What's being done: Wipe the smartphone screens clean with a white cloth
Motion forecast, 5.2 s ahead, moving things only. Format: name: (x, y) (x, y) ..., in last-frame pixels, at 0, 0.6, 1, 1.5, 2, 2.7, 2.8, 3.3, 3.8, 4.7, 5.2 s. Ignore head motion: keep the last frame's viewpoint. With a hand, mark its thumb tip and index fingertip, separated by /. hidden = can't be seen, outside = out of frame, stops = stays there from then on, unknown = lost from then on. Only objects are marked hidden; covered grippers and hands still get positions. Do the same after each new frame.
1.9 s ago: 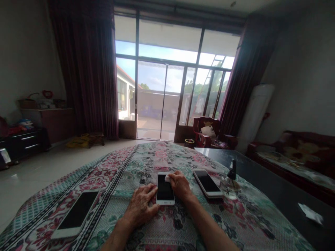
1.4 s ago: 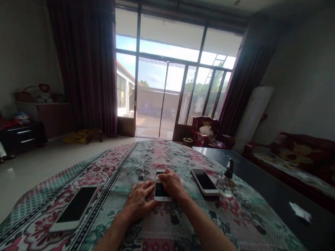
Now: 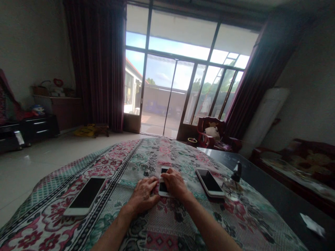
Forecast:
small white cloth: (162, 179) (162, 192) (173, 188) (166, 184) (164, 185) (172, 180) (173, 186) (172, 181) (163, 169) (172, 183) (174, 194)
right hand: (164, 177)/(161, 177) (164, 190)/(159, 190) (177, 187)/(172, 186) (169, 183)/(165, 183) (166, 184)/(163, 185) (175, 180)/(171, 180) (175, 186)/(171, 186) (174, 180)/(170, 180) (166, 168)/(164, 171) (176, 183)/(171, 182) (178, 195)/(172, 191)

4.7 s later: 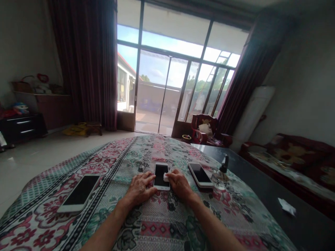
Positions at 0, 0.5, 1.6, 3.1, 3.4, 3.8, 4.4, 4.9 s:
white smartphone: (162, 176) (162, 177) (162, 176) (163, 177) (162, 176) (162, 177) (160, 177) (163, 192)
small white cloth: (166, 177) (167, 187) (165, 185) (166, 184) (159, 186) (169, 179) (164, 182) (173, 175)
left hand: (155, 189)/(156, 177) (152, 190)/(156, 178) (153, 190)/(156, 179) (153, 190)/(155, 179) (152, 190)/(156, 179) (153, 190)/(155, 178) (162, 193)/(152, 175) (142, 202)/(150, 179)
right hand: (169, 177)/(165, 176) (171, 187)/(165, 185) (169, 185)/(165, 184) (169, 184)/(166, 182) (163, 186)/(159, 186) (174, 181)/(171, 180) (168, 183)/(164, 180) (176, 177)/(172, 174)

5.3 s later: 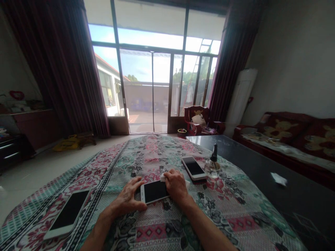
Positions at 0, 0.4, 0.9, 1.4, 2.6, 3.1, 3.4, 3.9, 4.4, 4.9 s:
small white cloth: (164, 177) (158, 180) (146, 182) (145, 181) (145, 181) (145, 182) (144, 183) (156, 179) (146, 184) (167, 181)
right hand: (166, 177)/(164, 178) (161, 179)/(159, 181) (149, 182)/(146, 181) (147, 181)/(145, 182) (147, 180)/(145, 182) (147, 179)/(145, 182) (147, 180)/(145, 183) (159, 176)/(157, 178) (149, 181)/(147, 183) (169, 179)/(168, 181)

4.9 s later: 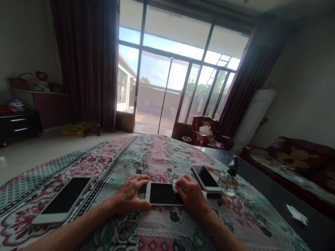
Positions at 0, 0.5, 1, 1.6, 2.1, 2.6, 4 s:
white smartphone: (166, 195) (165, 194) (165, 195) (163, 192) (162, 190) stops
small white cloth: (175, 187) (154, 186) (156, 183) (170, 180) (169, 179) (174, 179) (164, 190)
left hand: (148, 207)/(152, 184) (149, 207)/(151, 184) (148, 208)/(152, 184) (143, 203)/(148, 181) stops
right hand: (178, 184)/(177, 187) (158, 184)/(156, 184) (159, 182)/(157, 184) (172, 178)/(169, 180) (171, 177)/(169, 178) (177, 179)/(174, 180) (168, 189)/(161, 189)

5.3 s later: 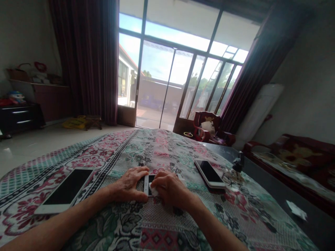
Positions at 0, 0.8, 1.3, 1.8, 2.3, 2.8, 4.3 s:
small white cloth: (153, 189) (153, 184) (152, 192) (155, 197) (176, 191) (166, 187) (152, 186)
right hand: (159, 188)/(150, 191) (158, 184)/(150, 184) (157, 188)/(147, 191) (162, 194)/(152, 195) (183, 191)/(175, 191) (173, 188)/(166, 186) (156, 198)/(147, 191)

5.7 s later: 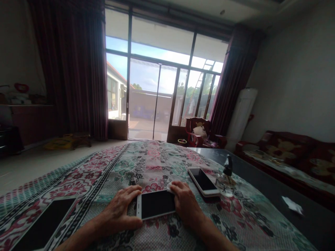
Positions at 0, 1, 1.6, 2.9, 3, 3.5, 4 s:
small white cloth: (170, 188) (168, 191) (162, 204) (154, 206) (159, 196) (153, 196) (160, 200)
right hand: (178, 195)/(167, 188) (178, 199)/(166, 196) (171, 214)/(159, 211) (161, 214)/(150, 212) (166, 206)/(155, 199) (161, 209)/(149, 199) (167, 203)/(157, 205)

